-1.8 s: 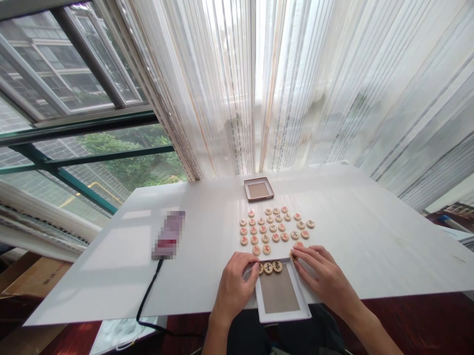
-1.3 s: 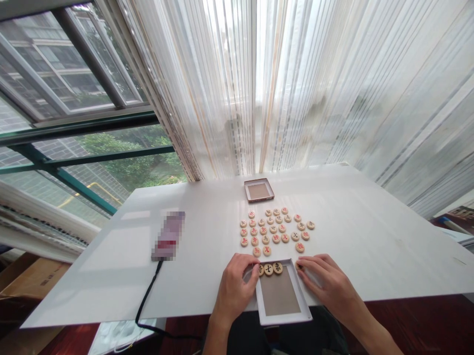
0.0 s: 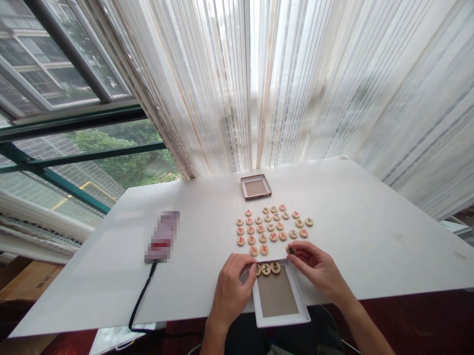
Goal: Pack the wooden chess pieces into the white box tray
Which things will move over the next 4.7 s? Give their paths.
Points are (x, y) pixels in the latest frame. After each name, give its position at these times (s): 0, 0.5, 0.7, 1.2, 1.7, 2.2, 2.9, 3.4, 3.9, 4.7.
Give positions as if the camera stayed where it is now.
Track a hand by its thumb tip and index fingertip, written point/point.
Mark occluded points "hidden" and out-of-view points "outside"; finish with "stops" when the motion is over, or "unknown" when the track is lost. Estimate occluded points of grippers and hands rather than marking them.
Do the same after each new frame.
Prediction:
round wooden chess piece with black character: (290, 250) (290, 249) (289, 247) (292, 254) (297, 253) (281, 250) (261, 296) stops
left hand: (253, 266)/(258, 265) (249, 267)/(258, 263) (246, 271)/(258, 264) (248, 280)/(259, 267) stops
right hand: (291, 257)/(289, 246) (293, 256)/(289, 246) (292, 256)/(289, 244) (293, 256)/(290, 250) (301, 255)/(295, 249) (286, 252)/(282, 249) (263, 288)/(268, 299) (263, 290)/(269, 302) (282, 269)/(287, 278) (303, 227)/(299, 225)

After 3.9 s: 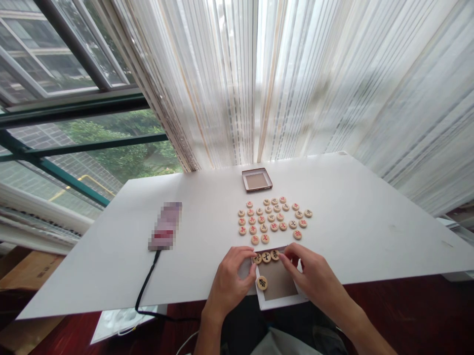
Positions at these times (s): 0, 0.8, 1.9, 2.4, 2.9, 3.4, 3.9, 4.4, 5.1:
round wooden chess piece with black character: (285, 207) (285, 207) (285, 207) (288, 204) (297, 245) (293, 247) (294, 248) (296, 244) (297, 241)
right hand: (283, 256)/(287, 264) (303, 217)/(298, 216) (287, 208)/(288, 209) (289, 206)/(287, 204) (298, 250)/(291, 240) (297, 253)/(290, 242) (296, 255)/(290, 243) (298, 252)/(293, 240) (302, 248)/(294, 235)

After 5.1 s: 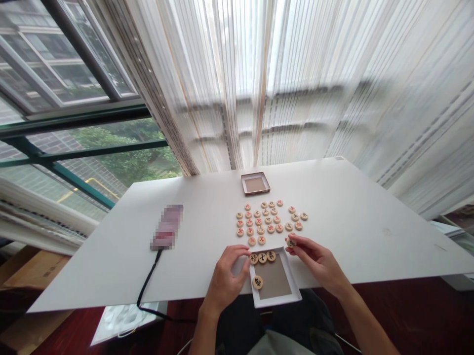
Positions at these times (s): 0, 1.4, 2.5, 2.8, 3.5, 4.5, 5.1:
round wooden chess piece with black character: (291, 243) (260, 249) (263, 254) (260, 245) (262, 248) (265, 251) hidden
left hand: (247, 260)/(251, 257) (262, 256)/(259, 242) (266, 255)/(261, 255) (261, 248)/(259, 242) (265, 252)/(261, 247) (268, 255)/(264, 247) (281, 274)/(289, 271)
right hand: (296, 249)/(288, 237) (292, 245)/(287, 242) (289, 247)/(284, 245) stops

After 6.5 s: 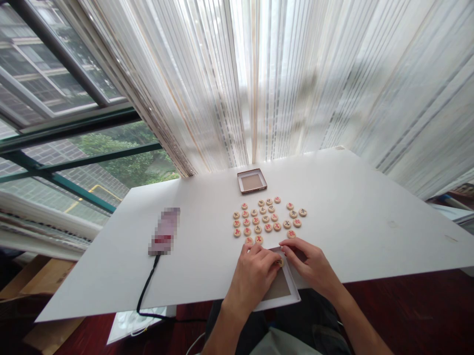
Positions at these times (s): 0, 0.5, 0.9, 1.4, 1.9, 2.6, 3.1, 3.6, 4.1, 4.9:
left hand: (279, 263)/(284, 263) (278, 262)/(279, 249) (263, 262)/(265, 249) (253, 264)/(252, 253) (257, 263)/(258, 251) (258, 262)/(258, 251) (258, 262)/(257, 252) (259, 262)/(258, 251) (257, 262)/(256, 253) (254, 255)/(254, 250)
right hand: (285, 248)/(281, 246) (287, 258)/(275, 245) (285, 263)/(273, 242) (284, 258)/(273, 243) (278, 260)/(270, 246) (276, 257)/(270, 248) stops

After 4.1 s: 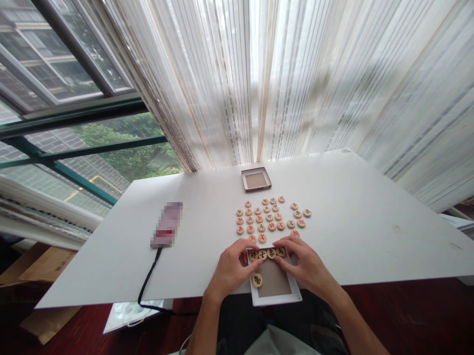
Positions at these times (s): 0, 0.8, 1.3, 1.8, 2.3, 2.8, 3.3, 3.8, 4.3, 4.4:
round wooden chess piece with black cross-like character: (290, 224) (290, 224) (290, 224) (291, 219) (292, 217) (294, 245) (295, 245) (294, 245) (294, 245) (289, 246)
left hand: (260, 260)/(259, 251) (258, 253)/(258, 248) (253, 250)/(255, 250) (251, 249)/(254, 250) stops
right hand: (279, 256)/(274, 247) (280, 253)/(276, 246) (293, 224)/(291, 221) (287, 213)/(286, 216) (293, 221)/(290, 214) (296, 251)/(290, 241) (295, 251)/(291, 240) (295, 251)/(291, 239) (294, 253)/(289, 239) (290, 253)/(285, 239)

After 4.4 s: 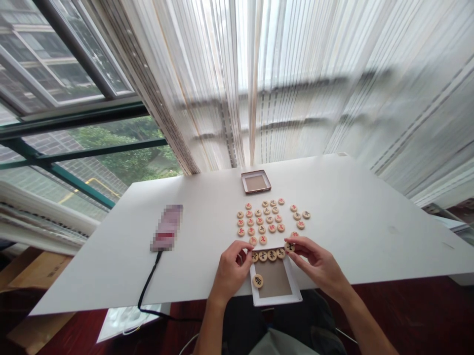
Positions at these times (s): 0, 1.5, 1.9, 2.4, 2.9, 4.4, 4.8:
round wooden chess piece with black cross-like character: (290, 247) (287, 243) (272, 254) (260, 263) (257, 266) stops
left hand: (250, 252)/(255, 250) (251, 251)/(255, 250) (250, 249)/(253, 250) (250, 278)/(255, 261) (250, 279)/(255, 261) (248, 275)/(255, 261) (248, 275)/(255, 261)
right hand: (292, 254)/(286, 240) (290, 250)/(286, 238) (279, 260)/(274, 253) (263, 263)/(260, 263) (260, 264)/(257, 268) (265, 279)/(258, 273) (265, 281)/(258, 276)

